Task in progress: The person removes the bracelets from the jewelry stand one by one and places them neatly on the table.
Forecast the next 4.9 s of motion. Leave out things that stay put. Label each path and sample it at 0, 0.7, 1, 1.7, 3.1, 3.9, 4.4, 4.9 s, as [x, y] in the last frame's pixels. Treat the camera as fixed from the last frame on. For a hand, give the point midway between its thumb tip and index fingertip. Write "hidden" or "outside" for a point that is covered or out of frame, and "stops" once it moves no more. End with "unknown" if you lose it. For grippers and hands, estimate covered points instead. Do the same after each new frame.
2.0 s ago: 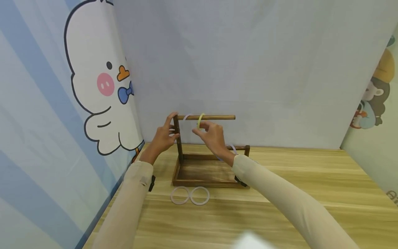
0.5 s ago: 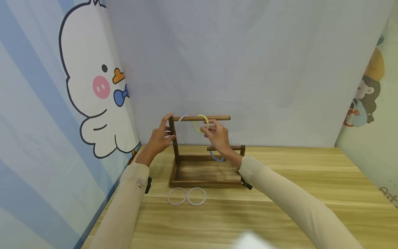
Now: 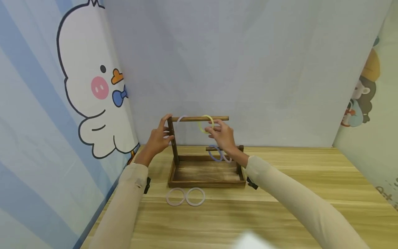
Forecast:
yellow bracelet: [206, 124] [216, 124] [219, 124] [227, 124] [226, 132] [221, 141] [220, 153] [220, 164]
right hand: [204, 126] [214, 125] [217, 126] [224, 125] [223, 132] [220, 141] [219, 152] [219, 163]

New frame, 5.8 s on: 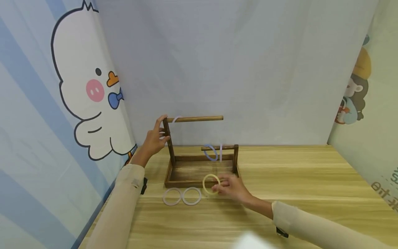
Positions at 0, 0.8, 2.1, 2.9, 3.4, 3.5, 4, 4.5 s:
yellow bracelet: [211, 185] [211, 190] [211, 195] stops
right hand: [211, 181] [211, 184] [215, 188] [210, 180] [204, 170] [202, 169] [197, 159] [195, 153]

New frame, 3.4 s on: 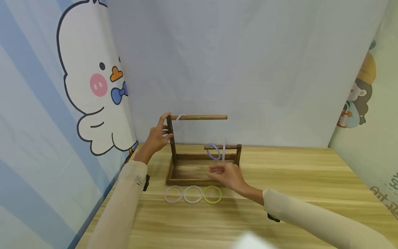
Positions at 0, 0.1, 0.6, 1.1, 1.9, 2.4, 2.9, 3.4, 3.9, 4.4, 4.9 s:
right hand: [206, 169] [204, 168] [200, 158] [198, 151] [192, 145] [189, 141] [184, 136] [179, 130] [175, 129] stops

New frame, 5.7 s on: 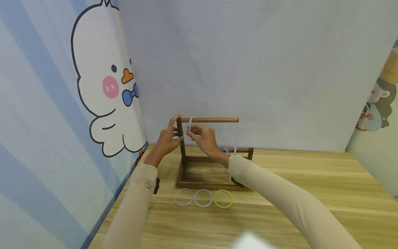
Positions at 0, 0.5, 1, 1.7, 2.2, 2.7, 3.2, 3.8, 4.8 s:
pale lavender bracelet: [190, 126] [194, 126] [199, 126] [210, 126] [221, 126] [228, 126] [235, 126] [242, 128] [247, 142]
right hand: [186, 130] [190, 129] [197, 127] [209, 127] [220, 127] [227, 127] [235, 127] [241, 128] [248, 142]

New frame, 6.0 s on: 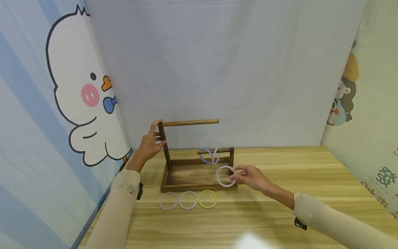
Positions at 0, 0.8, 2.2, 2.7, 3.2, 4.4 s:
pale lavender bracelet: [226, 176] [226, 188] [227, 197] stops
right hand: [228, 170] [228, 181] [230, 186] [230, 186] [225, 181] [206, 166]

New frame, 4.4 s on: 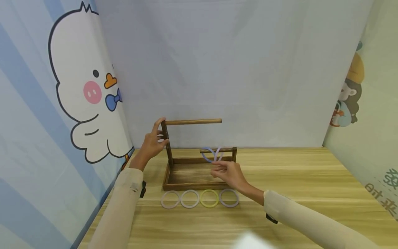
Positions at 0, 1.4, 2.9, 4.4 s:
blue bracelet: [209, 156] [209, 155] [201, 156] [185, 180]
right hand: [209, 165] [211, 160] [202, 160] [188, 181]

